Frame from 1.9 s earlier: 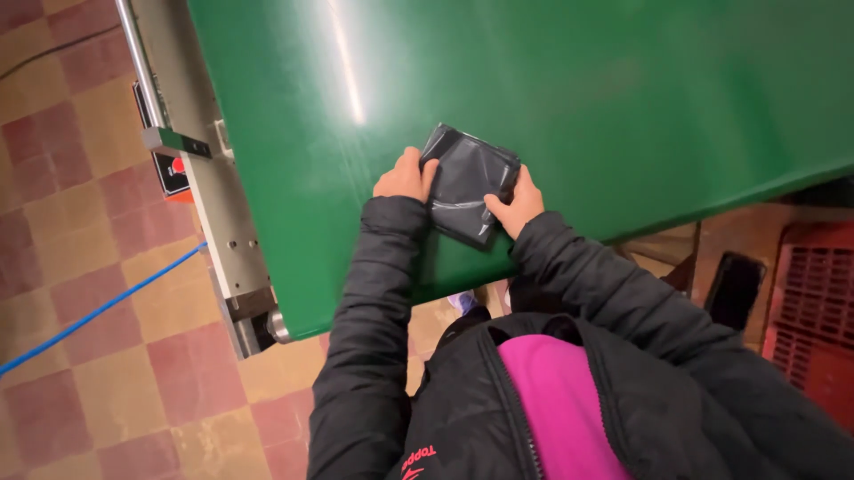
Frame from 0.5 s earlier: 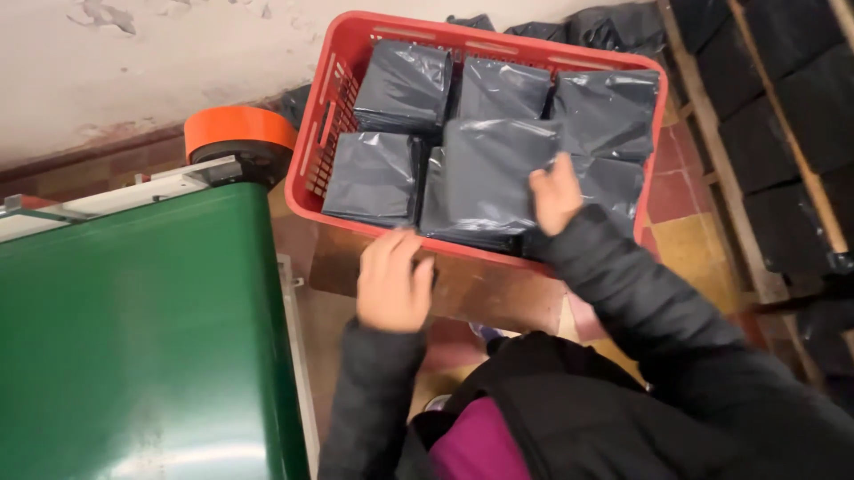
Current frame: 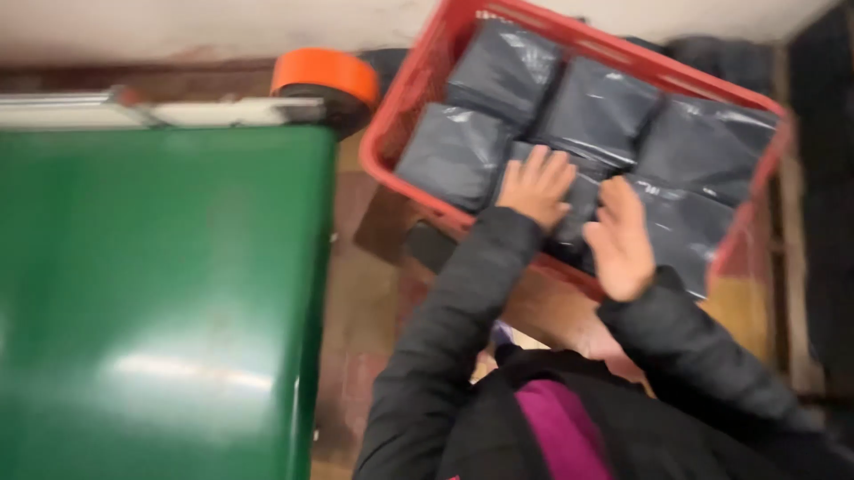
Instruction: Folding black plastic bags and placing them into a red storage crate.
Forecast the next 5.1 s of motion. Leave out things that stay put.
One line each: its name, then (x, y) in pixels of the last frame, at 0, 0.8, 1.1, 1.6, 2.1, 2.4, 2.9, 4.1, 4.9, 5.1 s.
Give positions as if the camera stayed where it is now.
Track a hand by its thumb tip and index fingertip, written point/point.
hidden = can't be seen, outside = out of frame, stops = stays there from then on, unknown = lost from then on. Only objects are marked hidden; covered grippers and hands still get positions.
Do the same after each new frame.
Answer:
black plastic bag: hidden outside outside outside outside (200, 473) outside outside (236, 448) (236, 448)
left hand: (566, 210)/(571, 167) outside outside outside outside outside outside outside (292, 390)/(259, 371) (336, 314)/(321, 300)
right hand: (591, 229)/(611, 184) (335, 465)/(292, 459) outside (323, 451)/(306, 457) (149, 443)/(144, 437) (160, 423)/(158, 418) (174, 421)/(164, 417) outside (385, 306)/(374, 295) (393, 282)/(375, 273)

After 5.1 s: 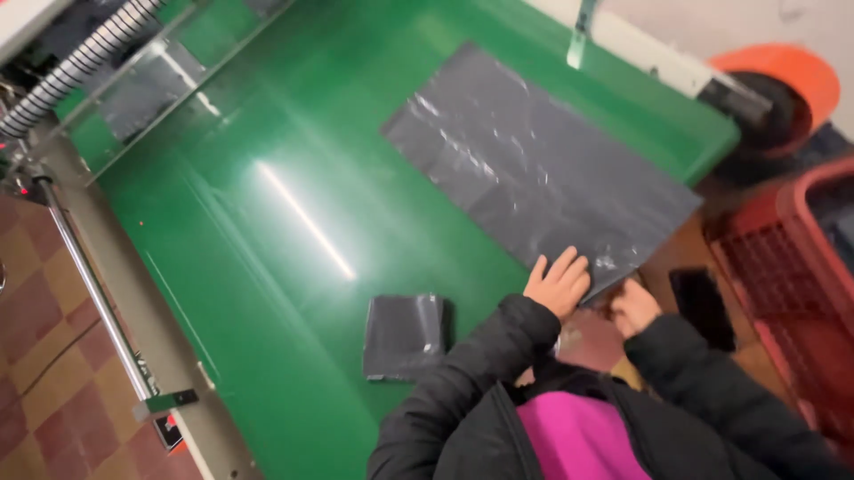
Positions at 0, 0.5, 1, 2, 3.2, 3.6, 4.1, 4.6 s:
black plastic bag: (540, 173) (508, 184) (489, 199) (503, 199) (542, 222) (429, 324) (428, 318) (474, 287)
left hand: (574, 296)/(581, 276) (462, 179)/(462, 173) (405, 163)/(393, 164) (482, 243)/(464, 218) (516, 253)/(499, 251) (378, 348)/(359, 354) (396, 312)/(368, 307) (538, 294)/(538, 271)
right hand: (613, 301)/(604, 281) (605, 135)/(594, 110) (482, 99)/(476, 69) (558, 188)/(549, 179) (559, 242)/(561, 211) (448, 347)/(441, 304) (437, 330)/(436, 288) (570, 296)/(564, 261)

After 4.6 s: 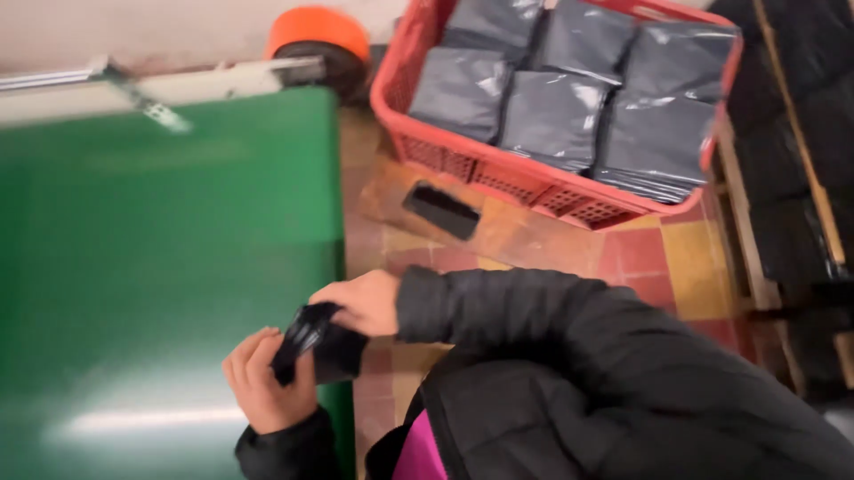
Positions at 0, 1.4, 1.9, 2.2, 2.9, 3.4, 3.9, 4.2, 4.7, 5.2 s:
black plastic bag: hidden outside outside outside outside (257, 479) (268, 461) outside (305, 477) (351, 393)
left hand: (302, 350)/(276, 340) (417, 290)/(401, 291) (399, 460)/(356, 476) outside outside outside (250, 475)/(255, 464) outside outside (302, 444)/(335, 433)
right hand: (342, 321)/(317, 297) (575, 89)/(554, 60) (411, 412)/(354, 425) (402, 430)/(344, 446) (270, 421)/(258, 423) (207, 422)/(194, 417) (214, 430)/(199, 428) (295, 448)/(281, 459) (343, 460)/(318, 473) (377, 397)/(362, 400)

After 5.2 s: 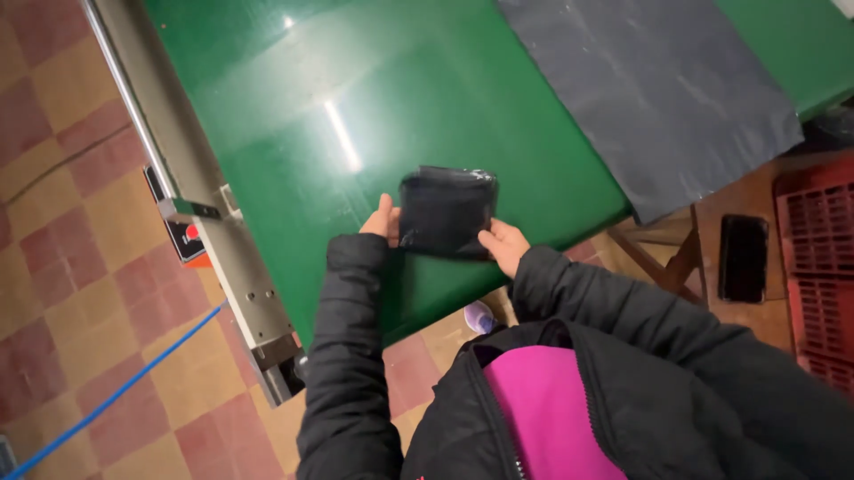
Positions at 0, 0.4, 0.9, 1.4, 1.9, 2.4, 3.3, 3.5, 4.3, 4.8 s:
black plastic bag: (447, 213) (436, 210) (383, 224) (383, 224) (383, 224) (383, 224) (383, 224) (383, 224) hidden hidden
black plastic bag: (647, 87) (647, 87) (595, 73) (547, 60) (545, 71) (553, 77) (581, 127) (592, 123) (406, 247) (404, 219)
left hand: (395, 199)/(419, 221) (452, 213)/(430, 189) (602, 196)/(609, 182) (460, 13)/(453, 15) (500, 37)/(478, 14) (437, 81)/(475, 78) (547, 100)/(537, 118) (564, 94)/(541, 98) (373, 241)/(352, 242) (385, 207)/(360, 198)
right hand: (477, 236)/(464, 225) (557, 263)/(545, 255) (675, 196)/(682, 175) outside outside (638, 72)/(626, 63) (613, 140)/(597, 136) (626, 125)/(607, 123) (438, 246)/(433, 218) (420, 218)/(428, 176)

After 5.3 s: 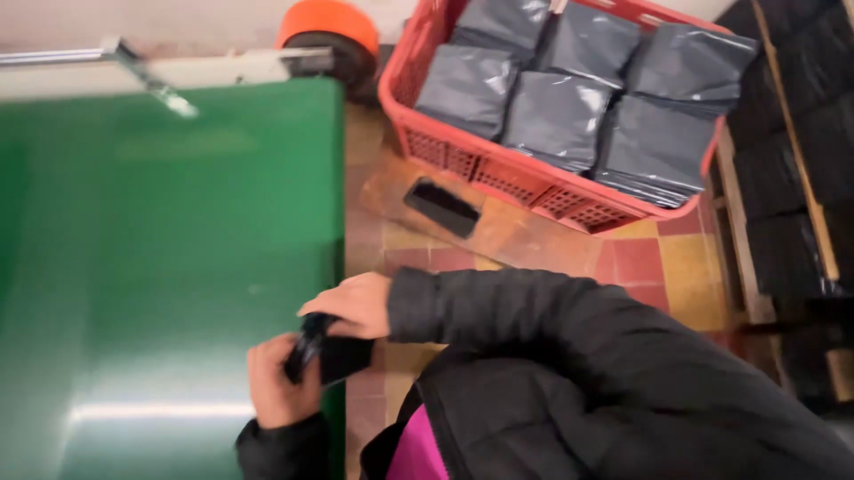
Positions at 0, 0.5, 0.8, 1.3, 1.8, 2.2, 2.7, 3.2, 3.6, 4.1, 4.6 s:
black plastic bag: (327, 351) (605, 32) (579, 29) (589, 43) (701, 21) hidden hidden hidden hidden hidden hidden
left hand: (312, 352)/(293, 341) (457, 232)/(450, 210) (552, 96)/(561, 70) (576, 66)/(592, 41) (484, 216)/(462, 186) (392, 475)/outside outside outside outside outside outside
right hand: (335, 335)/(306, 313) (639, 24)/(651, 5) (612, 21)/(628, 3) (671, 63)/(679, 27) (539, 166)/(525, 168) (419, 425)/(377, 428) (385, 456)/(347, 475) (361, 464)/(353, 465) (162, 457)/(152, 453) (170, 452)/(153, 444) outside

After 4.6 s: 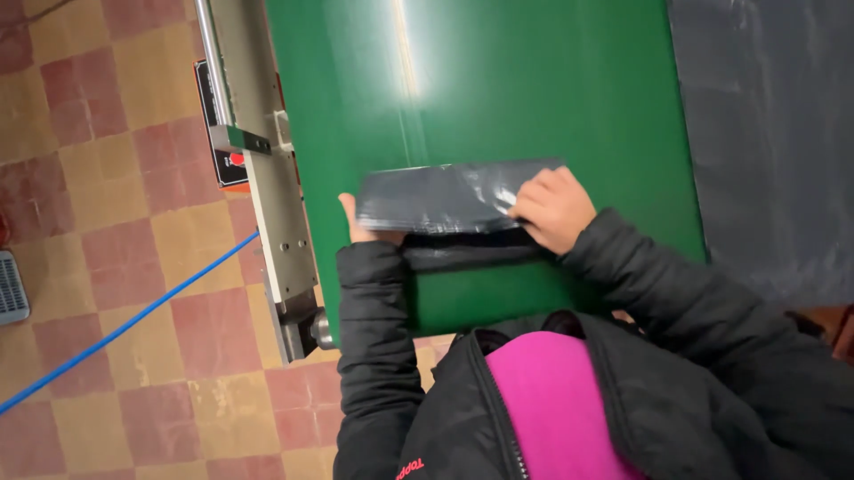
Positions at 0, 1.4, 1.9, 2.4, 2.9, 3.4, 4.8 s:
black plastic bag: (460, 207) (567, 203) (484, 210) stops
black plastic bag: (771, 147) (771, 147) (720, 120) (712, 130) (682, 123) (688, 123) (746, 160)
left hand: (342, 193)/(387, 175) (532, 190)/(512, 189) (703, 271)/(738, 255) (724, 119)/(725, 115) (629, 47)/(608, 45) (627, 67)/(658, 77) (777, 141)/(756, 121)
right hand: (523, 215)/(513, 209) (605, 241)/(583, 235) (705, 289)/(712, 262) outside (821, 8)/outside outside (799, 197)/(790, 181)

